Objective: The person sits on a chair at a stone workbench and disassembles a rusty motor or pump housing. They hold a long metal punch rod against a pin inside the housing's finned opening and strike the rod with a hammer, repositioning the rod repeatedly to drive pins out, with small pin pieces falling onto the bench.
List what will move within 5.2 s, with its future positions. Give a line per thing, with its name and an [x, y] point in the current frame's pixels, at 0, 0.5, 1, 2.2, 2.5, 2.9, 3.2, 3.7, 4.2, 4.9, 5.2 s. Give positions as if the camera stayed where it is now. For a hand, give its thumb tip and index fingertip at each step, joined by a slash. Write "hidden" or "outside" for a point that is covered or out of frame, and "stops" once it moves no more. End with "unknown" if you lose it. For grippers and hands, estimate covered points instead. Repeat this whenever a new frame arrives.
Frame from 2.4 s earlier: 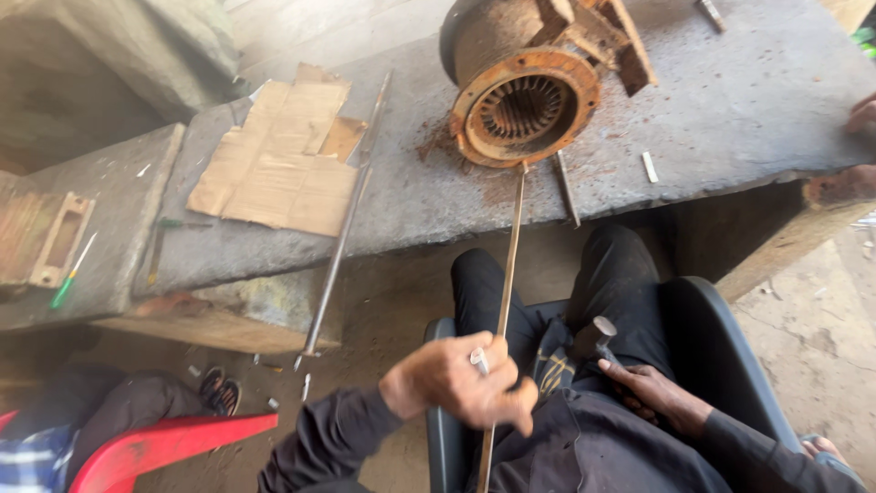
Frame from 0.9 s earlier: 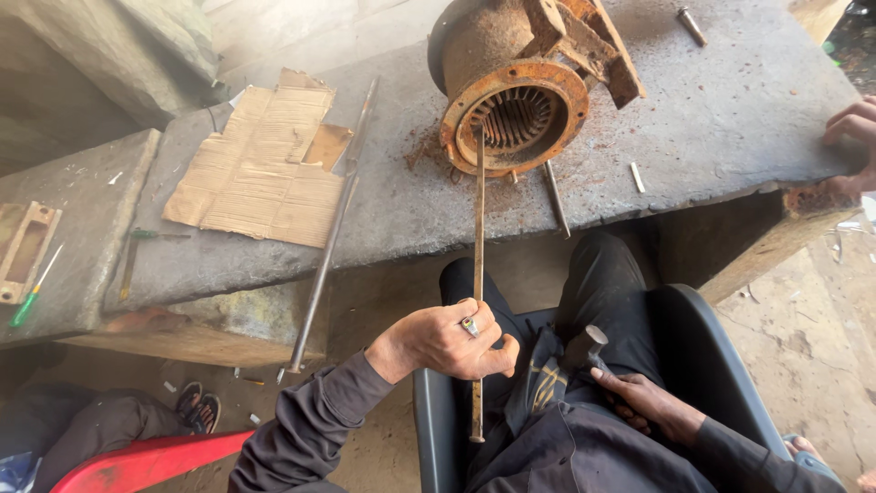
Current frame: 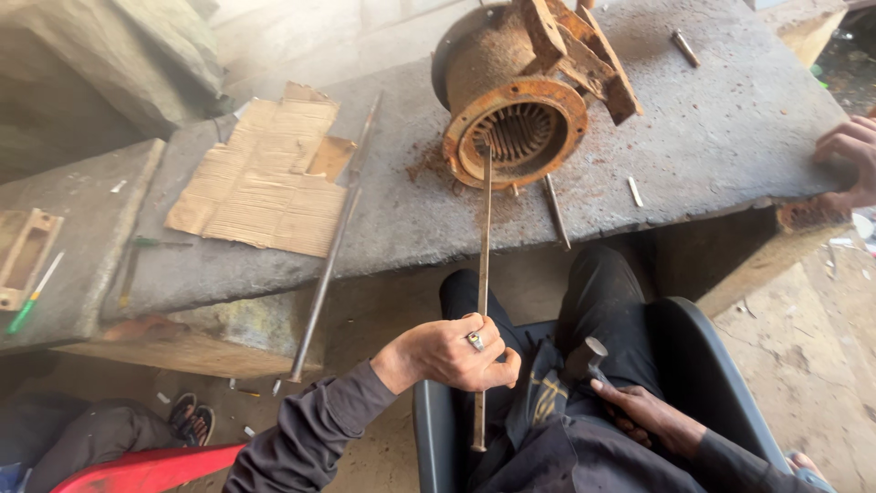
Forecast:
long flat metal punch rod: [483, 296] [477, 278] [493, 268] [506, 245] [507, 241] [509, 234] [510, 223] [517, 209] [523, 201] [513, 192] [508, 190]
short-handled sledge hammer: [601, 381] [601, 382] [617, 433] [589, 400] [591, 405] [592, 404] [588, 390] [588, 363] [585, 340] [578, 340] [557, 324]
left hand: [515, 357]/[499, 353] [521, 363]/[503, 322] [534, 308]/[533, 302] [557, 271]/[546, 276] [555, 265]/[547, 271] [553, 258]/[544, 264] [550, 247]/[542, 256] [556, 239]/[546, 248] [556, 223]/[543, 239] [546, 214]/[534, 219] [542, 204]/[531, 214]
right hand: [587, 376]/[610, 409] [586, 376]/[614, 410] [603, 448]/[607, 420] [575, 418]/[591, 386] [580, 423]/[592, 385] [578, 424]/[591, 386] [581, 404]/[589, 367] [578, 377]/[590, 345] [581, 353]/[594, 324] [570, 354]/[580, 323] [551, 337]/[566, 314]

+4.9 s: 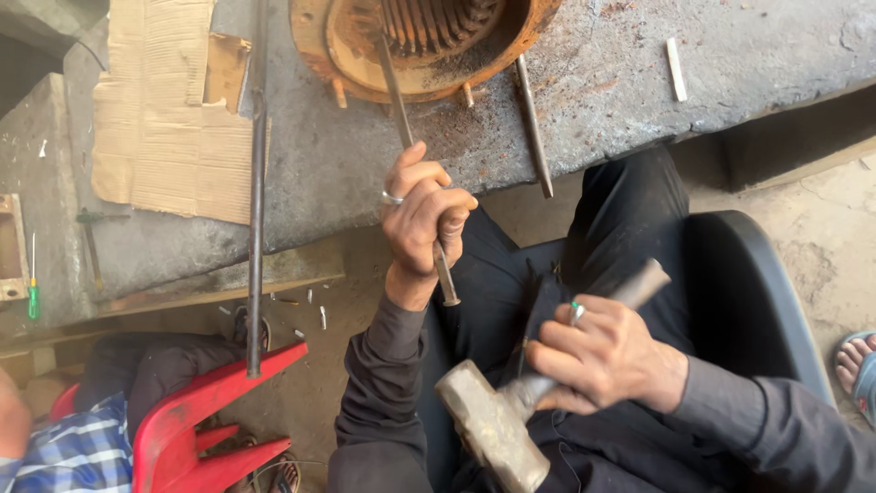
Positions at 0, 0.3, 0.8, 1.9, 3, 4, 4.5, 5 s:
long flat metal punch rod: [415, 167] [408, 164] [405, 153] [401, 240] [489, 357] [652, 363] [608, 359] [593, 331]
short-handled sledge hammer: [537, 383] [514, 347] [504, 329] [599, 426] [612, 412] [623, 407] [629, 405] [645, 410]
left hand: [468, 209]/[466, 198] [465, 186]/[459, 189] [455, 160]/[455, 165] [438, 292]/[449, 303] outside outside outside outside/[735, 468]
right hand: [523, 405]/[542, 355] [504, 368]/[530, 327] [492, 352]/[524, 311] [599, 445]/[593, 412] [608, 434]/[604, 399] [612, 426]/[612, 386] [609, 421]/[610, 377] [643, 434]/[630, 391]

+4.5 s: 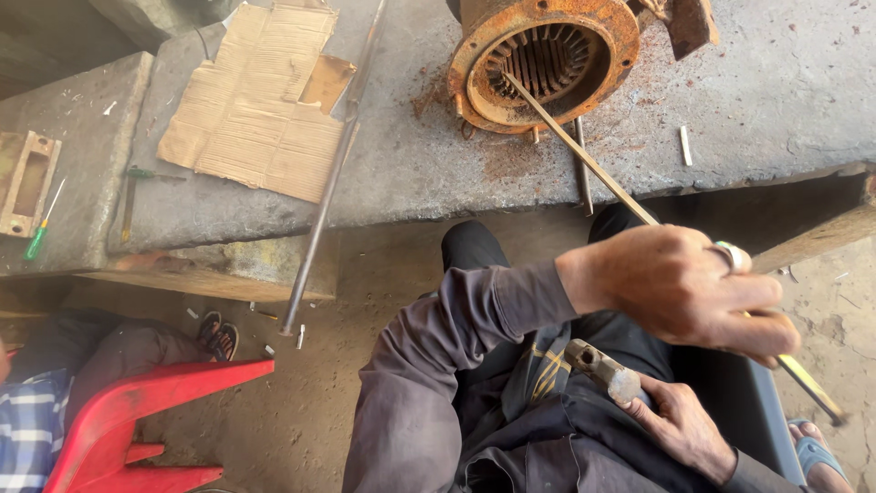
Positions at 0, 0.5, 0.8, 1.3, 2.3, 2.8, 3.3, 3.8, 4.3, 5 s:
long flat metal punch rod: [676, 246] [666, 233] [668, 231] [663, 213] [641, 157] [643, 154] [630, 184] [635, 164] [640, 149] [640, 149]
short-handled sledge hammer: [631, 390] [643, 397] [849, 445] [856, 440] [858, 359] [859, 341] [864, 381] outside outside outside
left hand: [777, 355]/[773, 334] [764, 332]/[753, 305] [764, 330]/[754, 292] [748, 307]/[734, 267] [717, 240]/[707, 200] [723, 240]/[720, 200] [713, 286]/[694, 249] [723, 259]/[700, 225] [730, 248]/[706, 209] [723, 240]/[699, 204]
right hand: [616, 399]/[614, 372] [642, 415]/[630, 384] [826, 433]/[814, 389] [854, 415]/[831, 374] [842, 411]/[815, 371] [801, 380]/[810, 380] [852, 425]/[818, 393] [811, 422]/[818, 392] [855, 429]/outside outside/[836, 378]

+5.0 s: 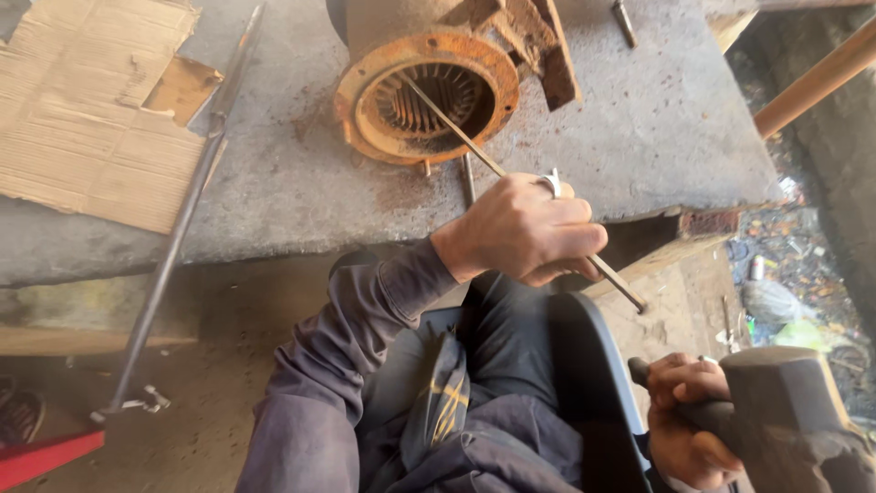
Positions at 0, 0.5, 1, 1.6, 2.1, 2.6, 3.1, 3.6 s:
long flat metal punch rod: [523, 192] [522, 201] [523, 222] [517, 195] [500, 187] [498, 189] [506, 186] [500, 173]
short-handled sledge hammer: [766, 418] [755, 445] [761, 461] [749, 465] [687, 410] [645, 362] [649, 390] [654, 398]
left hand: [597, 279]/[573, 244] [601, 296]/[578, 258] [589, 292]/[594, 290] [587, 283]/[560, 243] [555, 265]/[539, 228] [577, 280]/[553, 245] [558, 267]/[537, 219] [536, 239]/[516, 201]
right hand: [735, 461]/[678, 389] [734, 489]/[683, 415] outside/[732, 422] [731, 454]/[735, 435] [664, 447]/[642, 380] [631, 415]/[607, 369] [605, 389]/[617, 357] [607, 389]/[604, 349]

